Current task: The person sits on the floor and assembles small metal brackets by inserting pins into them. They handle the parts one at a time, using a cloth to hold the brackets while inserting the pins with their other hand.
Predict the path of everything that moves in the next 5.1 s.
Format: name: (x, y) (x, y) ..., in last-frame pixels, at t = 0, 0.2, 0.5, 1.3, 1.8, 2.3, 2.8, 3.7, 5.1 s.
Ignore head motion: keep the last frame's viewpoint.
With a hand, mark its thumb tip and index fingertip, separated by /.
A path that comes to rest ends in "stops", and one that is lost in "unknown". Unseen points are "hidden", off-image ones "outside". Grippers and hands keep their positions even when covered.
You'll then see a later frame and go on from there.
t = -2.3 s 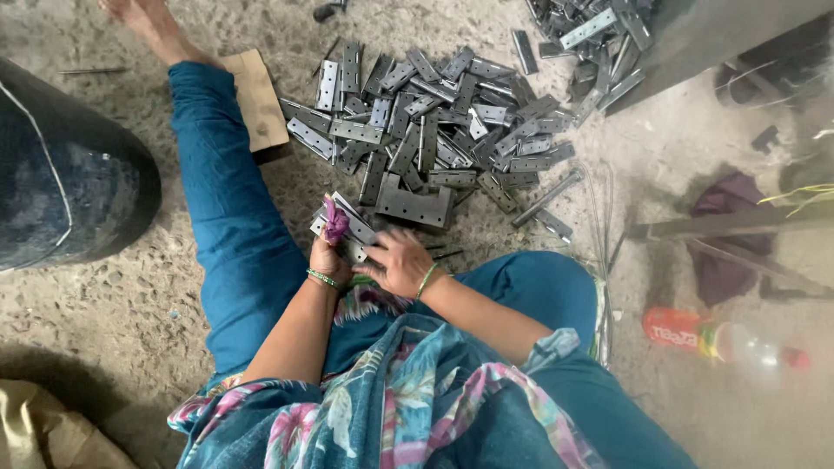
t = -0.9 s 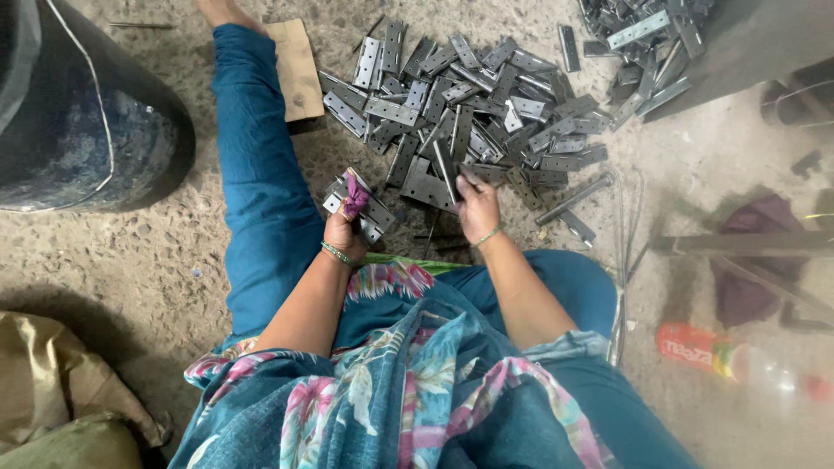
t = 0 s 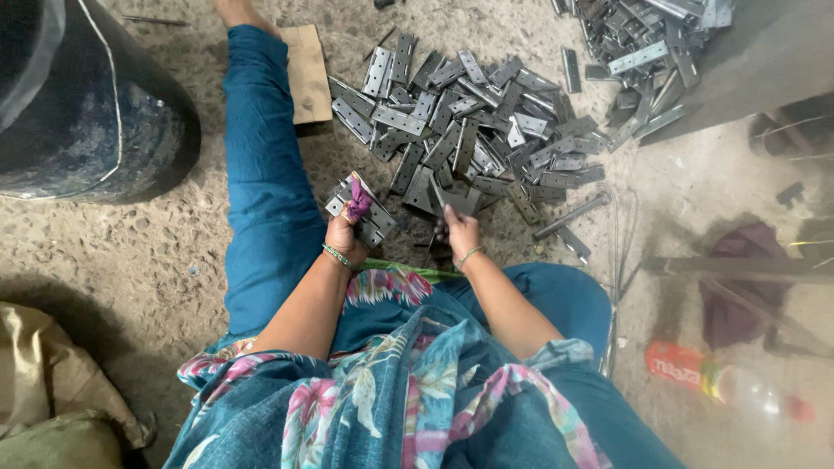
stack of metal hinges: (361, 211) (362, 212) (365, 214) (387, 198) (388, 189) (385, 193) (376, 212) (370, 201) (354, 206)
steel hinge: (439, 195) (435, 189) (445, 192) (419, 207) (424, 194) (420, 191) (398, 218) hidden hidden
left hand: (361, 205)/(361, 197) (360, 205)/(363, 196) (363, 204)/(364, 194) (392, 193)/(386, 181) (393, 184)/(381, 168) (392, 189)/(381, 172) (376, 196)/(381, 191) (366, 183)/(370, 177) (346, 196)/(354, 189)
right hand: (448, 202)/(442, 209) (449, 195)/(437, 205) (455, 196)/(439, 205) (423, 218)/(426, 203) (422, 189)/(416, 193) (418, 193)/(413, 197) (396, 223)/(405, 212) (482, 192)/(475, 187) (378, 361)/(339, 341)

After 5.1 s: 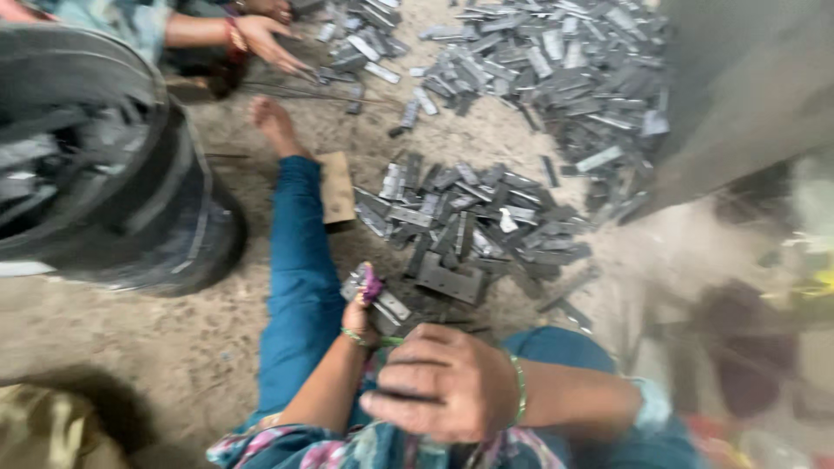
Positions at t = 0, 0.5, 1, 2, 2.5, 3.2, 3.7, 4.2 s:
left hand: (370, 290)/(378, 284) (386, 289)/(387, 277) (379, 289)/(381, 282) (371, 280)/(379, 280) (375, 287)/(378, 283) (380, 275)/(384, 275) (378, 281)/(385, 282) (386, 281)/(389, 279)
right hand: (407, 420)/(374, 398) (593, 264)/(616, 248) (753, 234)/(782, 232) (475, 275)/(479, 263) (482, 265)/(482, 259) (471, 267)/(474, 257) (487, 274)/(499, 264) (487, 272)/(496, 259)

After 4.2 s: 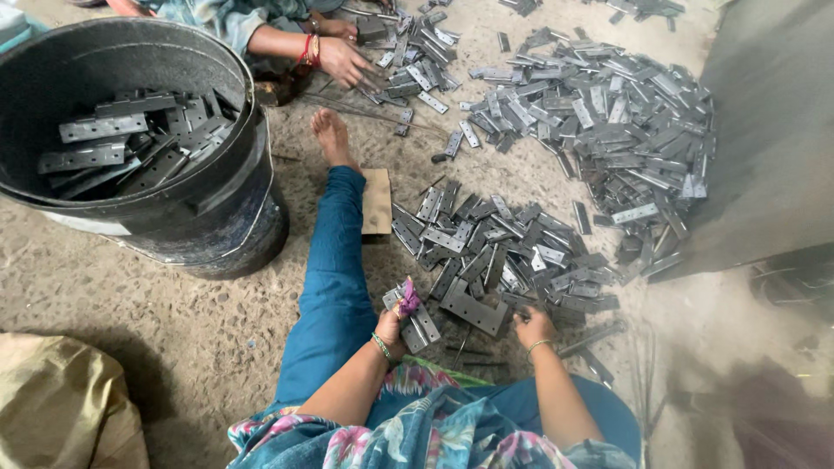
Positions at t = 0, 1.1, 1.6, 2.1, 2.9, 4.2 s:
stack of metal hinges: (412, 318) (398, 332) (401, 336) (394, 332) (382, 319) (418, 318)
steel hinge: hidden hidden hidden (483, 283) (464, 326) (451, 326)
left hand: (410, 302)/(412, 300) (398, 319)/(401, 313) (401, 312)/(407, 310) (393, 311)/(398, 309) (372, 298)/(388, 293) (412, 302)/(415, 297)
right hand: (509, 309)/(519, 298) (513, 243)/(512, 241) (480, 281)/(500, 276) (482, 285)/(493, 283) (464, 322)/(462, 323) (472, 327)/(464, 329)

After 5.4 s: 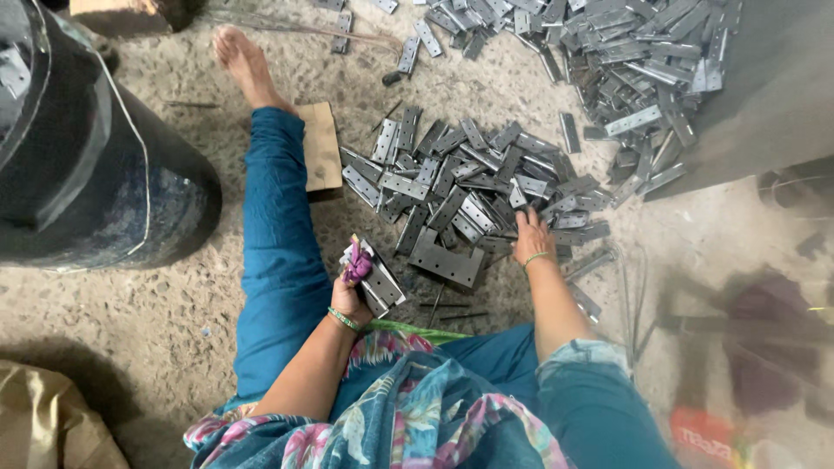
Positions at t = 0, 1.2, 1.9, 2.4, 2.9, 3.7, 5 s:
stack of metal hinges: (373, 278) (379, 261) (371, 262) (375, 261) (374, 272) (378, 275) (403, 274)
steel hinge: hidden (473, 224) (470, 242) (468, 241) (464, 257) (464, 254) (424, 286)
left hand: (358, 265)/(364, 258) (361, 243)/(373, 233) (359, 249)/(364, 236) (367, 252)/(372, 241) (370, 267)/(371, 256) (379, 269)/(378, 253) (411, 274)/(394, 244)
right hand: (513, 245)/(518, 215) (471, 235)/(463, 238) (468, 247)/(460, 255) (468, 250)/(460, 259) (467, 264)/(463, 277) (465, 266)/(460, 281) (437, 295)/(437, 292)

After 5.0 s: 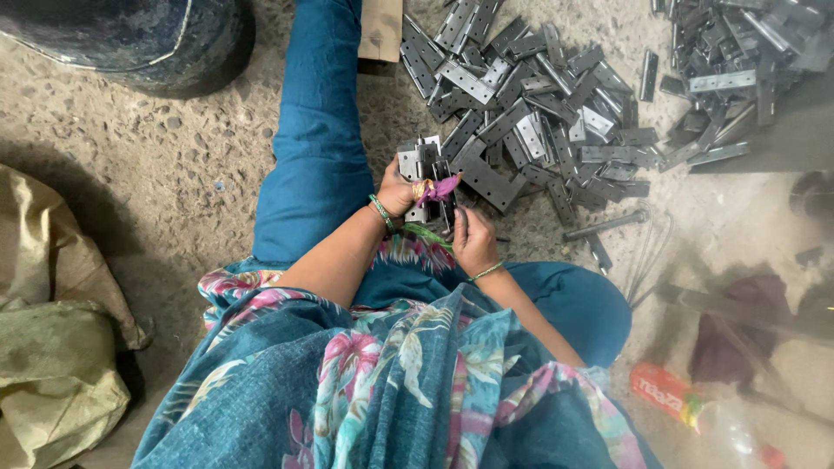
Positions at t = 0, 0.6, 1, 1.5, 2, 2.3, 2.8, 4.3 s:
stack of metal hinges: (426, 182) (429, 185) (420, 175) (403, 190) (399, 200) (412, 184) (483, 185) (470, 178)
steel hinge: (448, 199) (455, 211) (469, 170) hidden hidden hidden hidden hidden
long steel bolt: (606, 225) (606, 225) (606, 225) (606, 225) (591, 231) (600, 229) (621, 212) (491, 182)
left hand: (436, 185)/(424, 148) (432, 182)/(427, 154) (398, 157)/(413, 155) (390, 175)/(390, 176) (400, 185)/(404, 178) (420, 176)/(417, 168) (482, 196)/(488, 161) (478, 193)/(479, 161)
right hand: (460, 212)/(459, 210) (473, 207)/(462, 210) (464, 206)/(468, 193) (535, 200)/(548, 193) (562, 227)/(583, 229) (584, 224)/(592, 230) (615, 216)/(611, 218) (500, 204)/(505, 205)

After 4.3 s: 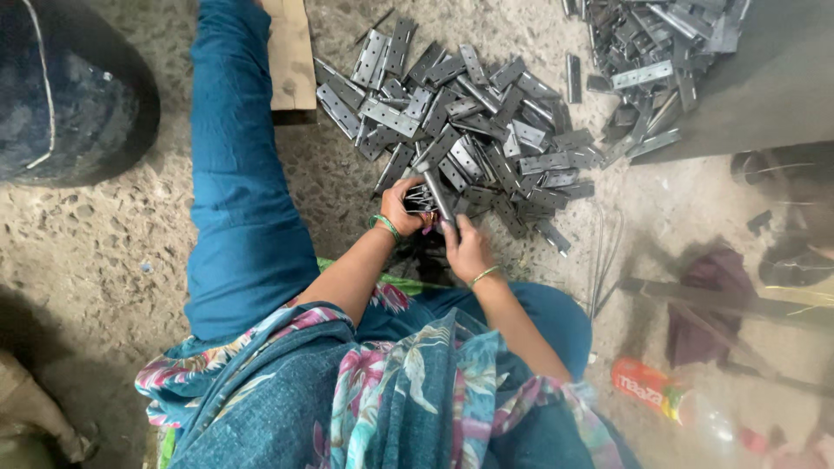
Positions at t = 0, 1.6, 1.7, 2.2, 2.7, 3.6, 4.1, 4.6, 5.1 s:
long steel bolt: (440, 202) hidden hidden (518, 250) stops
steel hinge: hidden hidden hidden (476, 159) (471, 150) (338, 195) (363, 202) (365, 212) (368, 216)
steel hinge: hidden hidden hidden hidden hidden (451, 149) (388, 205) (372, 209) (373, 213)
left hand: (431, 213)/(426, 181) outside outside (211, 136)/(216, 128) (346, 182)/(352, 164) (338, 194)/(338, 183) (363, 199)/(370, 186) (360, 203)/(366, 193) (357, 203)/(364, 196)
right hand: (452, 223)/(458, 222) (484, 176)/(495, 166) (483, 184)/(496, 172) (472, 180)/(490, 162) (478, 166)/(484, 168) (439, 171)/(453, 163) (396, 220)/(405, 207) (476, 183)/(488, 161) (470, 165)/(467, 160)

